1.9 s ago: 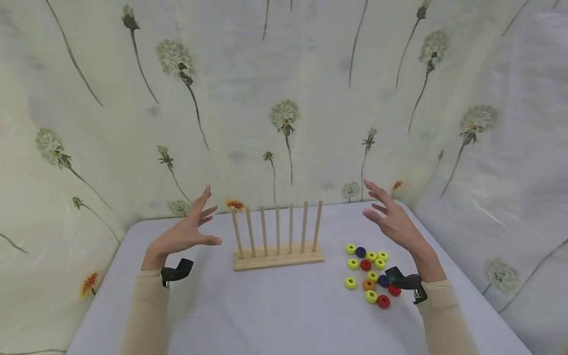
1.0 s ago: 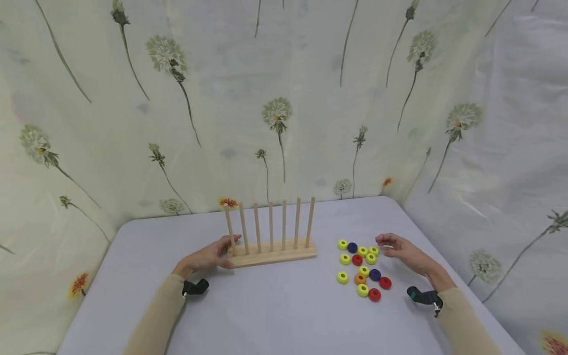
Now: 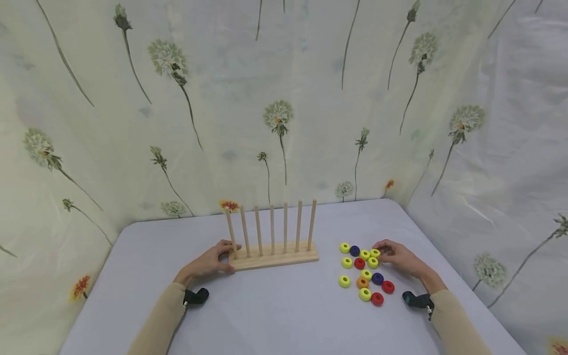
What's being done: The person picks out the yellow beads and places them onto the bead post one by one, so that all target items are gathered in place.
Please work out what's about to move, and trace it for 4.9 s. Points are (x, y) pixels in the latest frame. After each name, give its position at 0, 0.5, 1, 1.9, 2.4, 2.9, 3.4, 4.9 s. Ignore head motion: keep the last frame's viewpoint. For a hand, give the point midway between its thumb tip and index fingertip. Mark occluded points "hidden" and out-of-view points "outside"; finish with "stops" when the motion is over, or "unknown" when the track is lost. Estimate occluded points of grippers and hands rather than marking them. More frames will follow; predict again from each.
yellow bead: (375, 253) (374, 242) (329, 246) (292, 229) (283, 207) (274, 200) (273, 203) (273, 253)
right hand: (381, 251) (379, 239) (337, 243) (302, 227) (293, 207) (283, 200) (282, 203) (363, 248)

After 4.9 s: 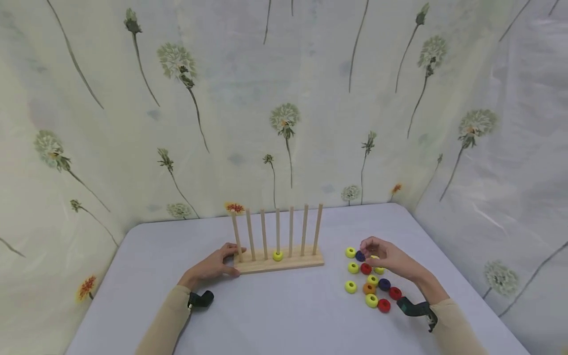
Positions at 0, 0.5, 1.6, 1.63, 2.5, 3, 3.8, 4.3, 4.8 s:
yellow bead: (379, 269) (379, 269) (377, 259) (376, 258) (302, 255) (293, 225) (278, 202) (278, 209) (278, 251)
right hand: (369, 253) (388, 261) (383, 257) (382, 257) (311, 252) (302, 225) (287, 202) stops

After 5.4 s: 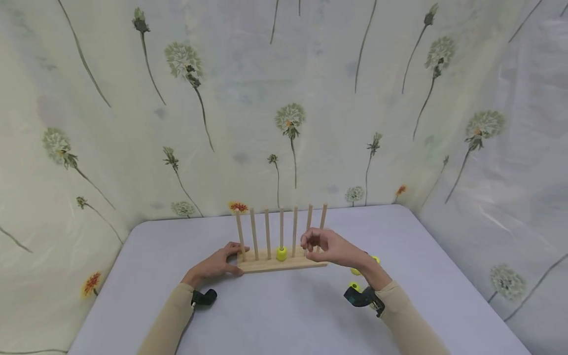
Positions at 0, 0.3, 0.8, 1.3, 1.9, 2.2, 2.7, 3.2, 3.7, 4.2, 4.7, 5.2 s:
yellow bead: (376, 259) (376, 259) (376, 259) (375, 260) (378, 256) (379, 250) (358, 232) (323, 204) (294, 199) (284, 203) (283, 205) (282, 247)
right hand: (315, 249) (356, 253) (386, 254) (380, 258) (383, 254) (384, 247) (365, 230) (332, 203) (305, 199) (294, 203) stops

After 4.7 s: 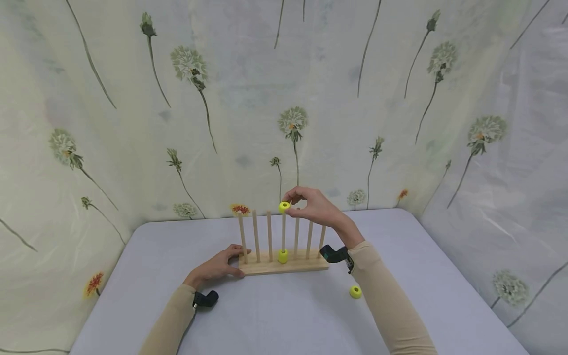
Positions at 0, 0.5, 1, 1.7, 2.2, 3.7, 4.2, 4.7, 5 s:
yellow bead: (285, 207) (283, 250) stops
yellow bead: (378, 286) (378, 286) (378, 286) (378, 286) (378, 286) (313, 258) (299, 216) (286, 205) (286, 205)
right hand: (296, 207) (299, 203) (340, 209) (386, 265) (385, 280) (324, 256) (309, 216) (296, 205) (296, 206)

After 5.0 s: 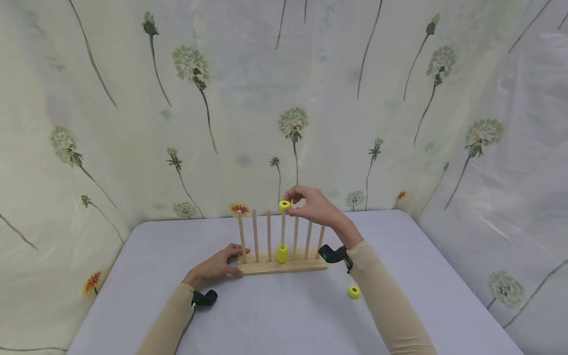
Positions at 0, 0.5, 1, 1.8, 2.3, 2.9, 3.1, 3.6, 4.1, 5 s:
yellow bead: (285, 205) (282, 244) stops
yellow bead: (375, 306) (375, 306) (375, 306) (375, 306) (375, 306) (375, 306) (375, 305) (371, 303) (372, 296) (309, 240)
right hand: (295, 206) (295, 206) (315, 214) (384, 289) (391, 312) (387, 301) (385, 301) (377, 300) (377, 292) (319, 239)

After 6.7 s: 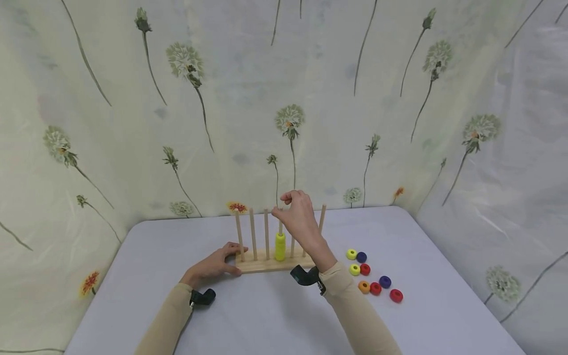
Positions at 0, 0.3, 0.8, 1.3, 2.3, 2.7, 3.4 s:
yellow bead: (352, 288) (352, 288) (352, 288) (352, 288) (352, 286) (350, 281) (309, 258)
right hand: (288, 205) (292, 204) (322, 251) (359, 285) (358, 282) (356, 277) (317, 255)

